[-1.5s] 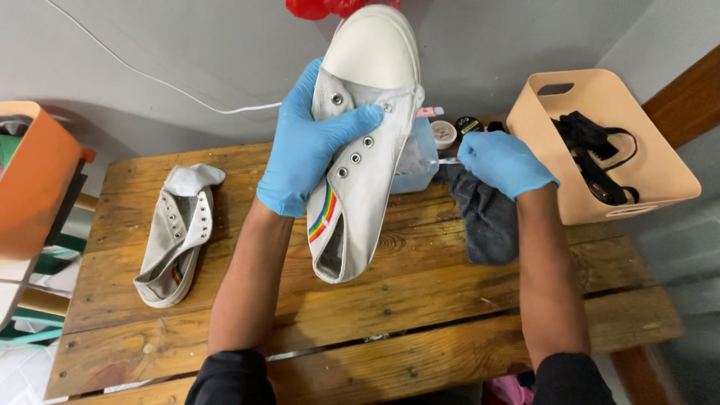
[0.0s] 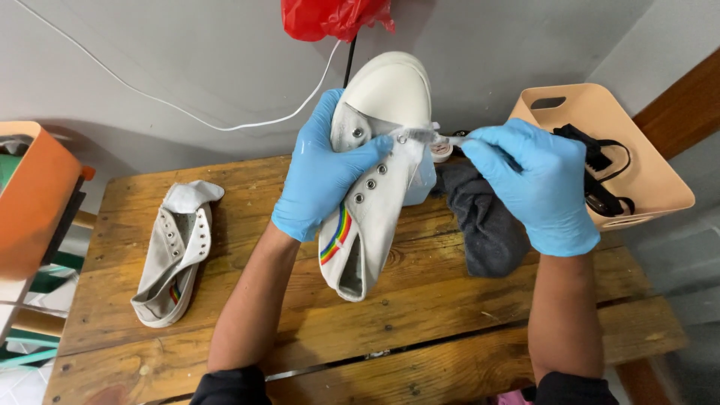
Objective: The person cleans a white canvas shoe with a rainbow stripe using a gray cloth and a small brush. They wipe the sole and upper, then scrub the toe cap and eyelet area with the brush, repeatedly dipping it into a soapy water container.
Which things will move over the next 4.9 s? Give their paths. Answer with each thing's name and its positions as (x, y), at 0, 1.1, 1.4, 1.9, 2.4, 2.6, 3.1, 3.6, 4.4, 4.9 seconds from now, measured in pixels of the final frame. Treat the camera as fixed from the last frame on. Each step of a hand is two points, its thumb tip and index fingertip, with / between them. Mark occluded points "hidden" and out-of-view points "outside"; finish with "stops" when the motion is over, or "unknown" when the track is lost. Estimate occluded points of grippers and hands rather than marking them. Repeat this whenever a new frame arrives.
white canvas shoe with rainbow stripe: (375, 174) (373, 178) (378, 188) (381, 193) (374, 189) (377, 188) (377, 179) (357, 196) (360, 219) (359, 220)
small clear toothbrush: (459, 141) (473, 149) (447, 154) (468, 161) (464, 168) (449, 175) (452, 169) (401, 178) (405, 206) (397, 211)
left hand: (391, 141)/(374, 114) (386, 145)/(371, 110) (390, 156)/(377, 116) (398, 162)/(382, 123) (384, 161)/(371, 106) (390, 158)/(377, 101) (385, 151)/(370, 99) (366, 174)/(348, 152) (366, 199)/(333, 153) (369, 200)/(342, 159)
right hand: (465, 143)/(466, 147) (479, 147)/(480, 142) (457, 151)/(460, 150) (477, 148)/(477, 157) (470, 160)/(474, 162) (467, 159)/(472, 168) (463, 160)/(468, 167) (412, 172)/(420, 179) (413, 196)/(414, 201) (408, 201)/(409, 203)

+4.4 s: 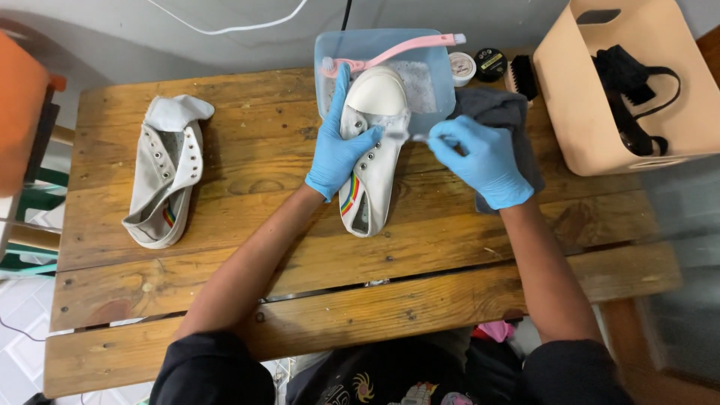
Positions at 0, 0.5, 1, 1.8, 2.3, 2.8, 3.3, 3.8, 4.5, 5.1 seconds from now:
white canvas shoe with rainbow stripe: (372, 152) (371, 153) (369, 154) (365, 169) (366, 170) (376, 172) (377, 174) (377, 171) (383, 167) (383, 167)
small clear toothbrush: (426, 138) (417, 144) (419, 140) (421, 139) (416, 137) (434, 135) (429, 136) (424, 137) (377, 76) (465, 86)
left hand: (382, 128)/(344, 69) (385, 130)/(355, 77) (383, 129)/(356, 77) (371, 131)/(370, 137) (373, 133)/(374, 137) (396, 148)/(379, 121) (392, 145)/(376, 121) (389, 144)/(376, 120) (386, 139)/(382, 121) (405, 146)/(388, 117)
right hand: (438, 127)/(438, 133) (430, 133)/(432, 136) (430, 134)/(432, 135) (431, 138)/(433, 135) (428, 138)/(429, 138) (444, 128)/(447, 129) (436, 130)/(440, 133) (434, 130)/(435, 131) (393, 68)/(403, 82) (473, 87)/(477, 81)

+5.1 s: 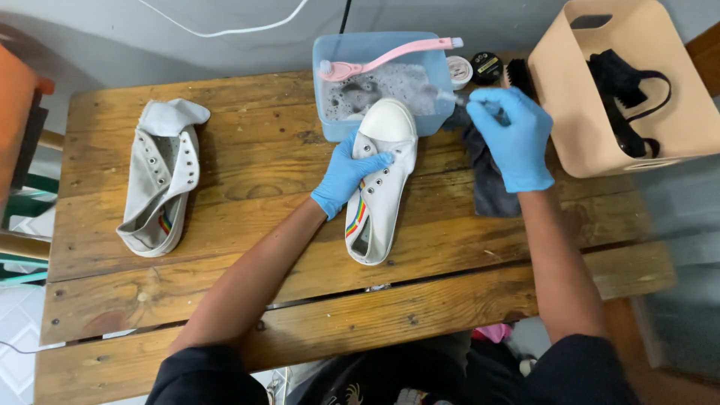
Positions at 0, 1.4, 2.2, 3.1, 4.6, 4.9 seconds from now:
small clear toothbrush: (462, 101) (437, 145) (424, 159) (436, 151) stops
left hand: (403, 160)/(385, 131) (393, 156)/(376, 125) (394, 158)/(373, 125) (387, 162)/(370, 128) stops
right hand: (470, 102)/(475, 97) (442, 143)/(452, 149) (436, 149)/(447, 153) (443, 152)/(452, 152) (438, 161)/(449, 163) (444, 156)/(453, 158)

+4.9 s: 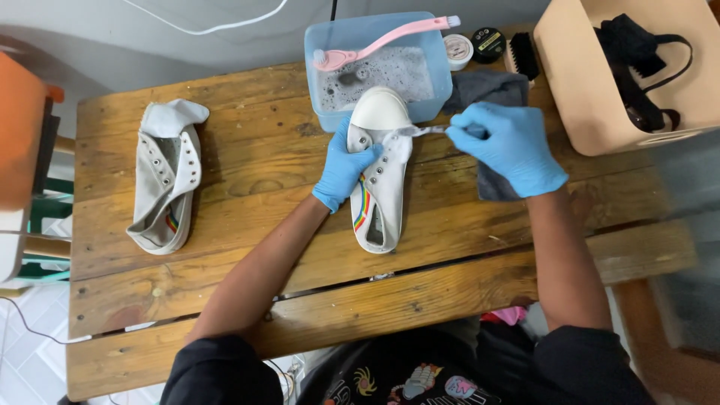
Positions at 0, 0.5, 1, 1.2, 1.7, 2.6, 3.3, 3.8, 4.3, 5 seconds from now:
white canvas shoe with rainbow stripe: (379, 170) (376, 167) (375, 169) (376, 168) (376, 168) (378, 167) (386, 172) (386, 172) (393, 170) (400, 157)
small clear toothbrush: (440, 129) (437, 129) (449, 120) (454, 117) (430, 141) (424, 139) (414, 139) (399, 149) (428, 116) (451, 70)
left hand: (390, 144)/(370, 110) (385, 143)/(364, 107) (386, 143)/(363, 105) (387, 143)/(366, 105) (386, 145)/(365, 109) (380, 139)/(368, 108) (380, 143)/(375, 115) (384, 144)/(377, 119) (388, 146)/(382, 118) (402, 166)/(412, 147)
right hand: (448, 131)/(457, 132) (443, 136)/(453, 135) (459, 118)/(466, 117) (466, 115)/(472, 113) (443, 136)/(450, 131) (438, 137)/(447, 137) (423, 135)/(425, 134) (409, 144)/(419, 150) (426, 129)/(434, 115) (462, 85)/(458, 73)

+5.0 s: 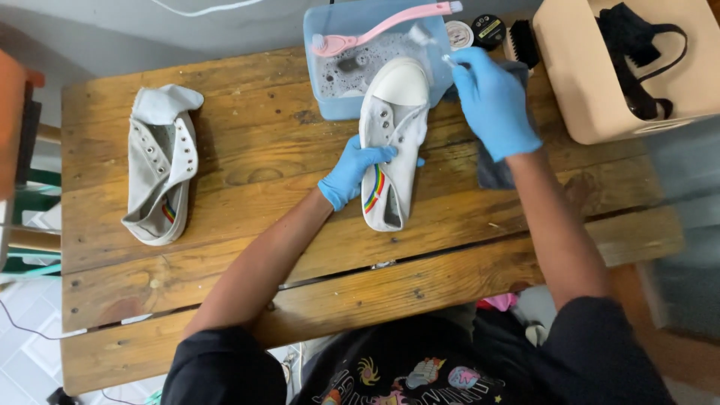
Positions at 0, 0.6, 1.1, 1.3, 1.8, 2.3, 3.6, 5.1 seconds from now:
small clear toothbrush: (444, 55) (427, 43) (414, 116) (405, 122) (408, 117) (418, 112) (411, 126) (414, 133)
left hand: (396, 153)/(405, 134) (391, 149)/(402, 129) (401, 149)/(396, 133) (407, 148)/(402, 132) (402, 145)/(397, 128) (401, 145)/(395, 132) (406, 140)/(402, 126) (396, 140)/(396, 125)
right hand: (456, 70)/(451, 58) (448, 47)/(440, 46) (423, 127)/(422, 123) (419, 123)/(418, 122) (416, 120)/(417, 118) (418, 118)/(419, 118) (425, 125)/(425, 121) (423, 130)/(422, 126)

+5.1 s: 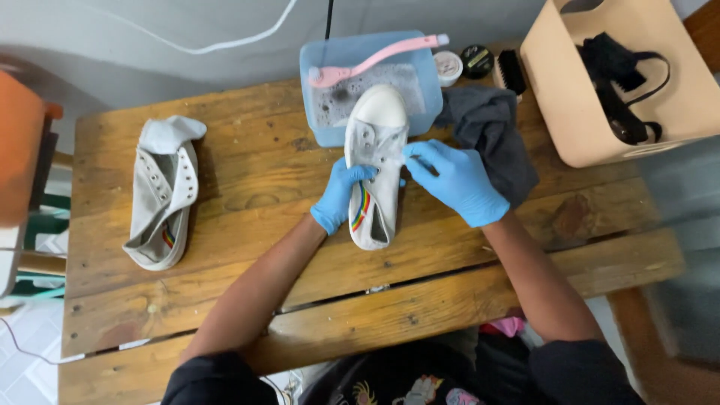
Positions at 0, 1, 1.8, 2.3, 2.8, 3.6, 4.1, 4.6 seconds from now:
small clear toothbrush: (403, 158) (422, 71) (446, 84) (417, 137) (427, 138) (435, 133) (432, 131) (420, 141)
left hand: (385, 165)/(385, 150) (379, 161)/(391, 137) (355, 136)/(400, 134) (352, 135)/(398, 144) (346, 133)/(391, 137) (391, 160)/(386, 142) (385, 161)/(375, 137) (373, 161)/(376, 150)
right hand: (411, 155)/(410, 151) (430, 75)/(433, 81) (452, 91)/(460, 88) (424, 143)/(431, 142) (438, 139)/(447, 140) (440, 137)/(451, 138) (439, 136)/(451, 136) (431, 144)/(441, 145)

